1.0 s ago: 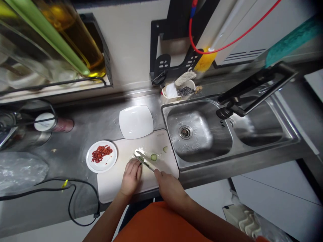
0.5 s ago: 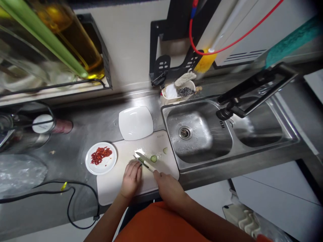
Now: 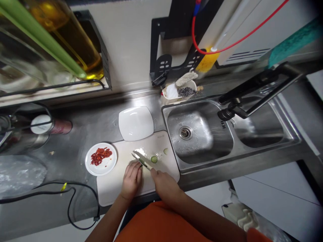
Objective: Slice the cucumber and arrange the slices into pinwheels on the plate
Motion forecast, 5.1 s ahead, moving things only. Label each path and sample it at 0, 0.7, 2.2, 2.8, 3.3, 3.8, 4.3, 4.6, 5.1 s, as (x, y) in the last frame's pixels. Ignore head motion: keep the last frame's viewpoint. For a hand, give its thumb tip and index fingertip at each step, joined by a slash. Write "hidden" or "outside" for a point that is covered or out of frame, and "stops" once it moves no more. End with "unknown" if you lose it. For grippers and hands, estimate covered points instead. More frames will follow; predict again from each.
round cucumber slice: hidden (145, 159) (151, 155) stops
right hand: (159, 176)/(153, 175) (155, 171)/(149, 169) (161, 179)/(155, 177) (155, 172)/(150, 172) (157, 172)/(151, 169) (163, 182)/(157, 178) (163, 181)/(157, 179) (161, 180)/(156, 178) (157, 175)/(152, 175)

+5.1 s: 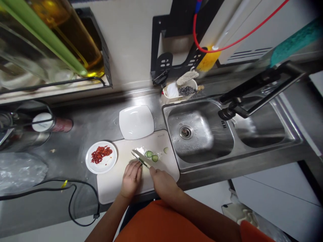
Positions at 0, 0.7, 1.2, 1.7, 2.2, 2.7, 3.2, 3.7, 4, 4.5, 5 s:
right hand: (157, 174)/(152, 173) (158, 170)/(152, 167) (162, 181)/(155, 176) (162, 180)/(156, 177) (160, 177)/(155, 176) (157, 174)/(152, 173) (152, 170)/(148, 171) (159, 173)/(154, 170) (162, 178)/(156, 174) (162, 181)/(157, 178) (161, 178)/(156, 176)

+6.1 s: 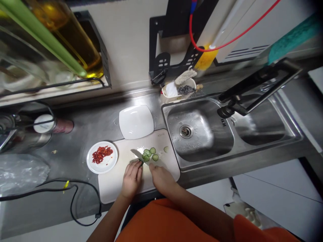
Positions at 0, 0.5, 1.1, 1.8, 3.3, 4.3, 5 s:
steel kitchen knife: (141, 157) (146, 161) (147, 163) (143, 160) (150, 160) (160, 169) (156, 177)
long dark green cucumber: (140, 161) (140, 161) (140, 161) (140, 162) (96, 195) stops
round cucumber slice: hidden hidden hidden hidden hidden (148, 151) (137, 160)
left hand: (140, 168)/(142, 162) (140, 168)/(142, 162) (140, 168)/(142, 163) (140, 168)/(142, 163) (110, 184)/(109, 173) (150, 153)/(147, 151) (136, 158)/(137, 156)
right hand: (157, 171)/(151, 169) (163, 178)/(157, 174) (163, 179)/(157, 176) (157, 173)/(153, 173) (166, 165)/(162, 160) (175, 175)/(169, 171) (172, 186)/(168, 184)

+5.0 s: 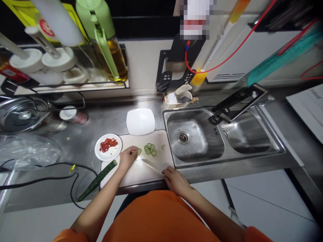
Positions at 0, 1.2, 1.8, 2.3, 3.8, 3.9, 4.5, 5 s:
steel kitchen knife: (154, 168) (145, 164) (144, 164) (146, 165) (155, 168) (155, 168) (149, 163) (147, 162)
round cucumber slice: (139, 151) (137, 153) (137, 153) (137, 154) (125, 151) stops
round cucumber slice: (148, 152) (148, 152) (148, 152) (148, 152) (148, 152) (147, 151) (138, 153) (138, 153)
left hand: (138, 150)/(138, 150) (135, 155)/(135, 152) (135, 155)/(135, 152) (135, 155)/(135, 153) (145, 152)/(148, 152) (143, 152)/(145, 153) (136, 156)/(136, 152) (135, 156)/(136, 152)
right hand: (167, 177)/(163, 175) (155, 176)/(149, 169) (155, 176)/(149, 169) (158, 181)/(152, 174) (169, 183)/(162, 178) (169, 183)/(162, 178) (164, 176)/(157, 169) (158, 174)/(153, 168)

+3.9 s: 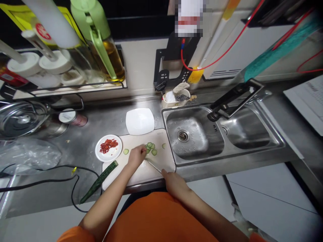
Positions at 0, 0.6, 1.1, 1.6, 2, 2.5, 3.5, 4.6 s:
steel kitchen knife: (155, 167) (150, 162) (148, 161) (147, 161) (147, 161) (151, 164) (153, 164) (149, 162)
round cucumber slice: (147, 151) (138, 153) (138, 153) (139, 152) (138, 152) (134, 152) (126, 151) (126, 151)
round cucumber slice: (150, 145) (150, 145) (150, 145) (150, 145) (150, 145) (150, 145) (149, 145) (138, 154)
left hand: (144, 151)/(146, 152) (137, 156)/(136, 151) (136, 156)/(137, 151) (136, 156)/(137, 152) (136, 155)/(137, 151) (132, 153)/(133, 154) (148, 146)/(147, 144) (136, 157)/(136, 153)
right hand: (171, 181)/(163, 176) (165, 174)/(158, 167) (160, 172)/(154, 167) (158, 173)/(153, 167) (158, 173)/(153, 167) (167, 178)/(159, 172) (166, 177)/(159, 170) (161, 175)/(155, 168)

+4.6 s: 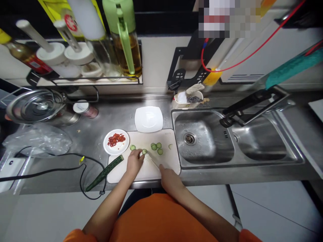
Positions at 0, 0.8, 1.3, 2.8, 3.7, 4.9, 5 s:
round cucumber slice: (144, 151) (145, 151) (145, 151) (133, 148) stops
round cucumber slice: (154, 147) (154, 147) (154, 147) (154, 147) (145, 152) stops
left hand: (142, 154)/(143, 151) (142, 154)/(143, 151) (142, 154)/(143, 151) (152, 148)/(153, 147) (143, 154)/(144, 151) (144, 153)/(144, 153) (144, 153)/(144, 154)
right hand: (167, 175)/(160, 168) (164, 173)/(158, 168) (164, 176)/(159, 168) (170, 178)/(164, 171) (170, 177)/(163, 171) (169, 179)/(163, 172) (171, 179)/(165, 174)

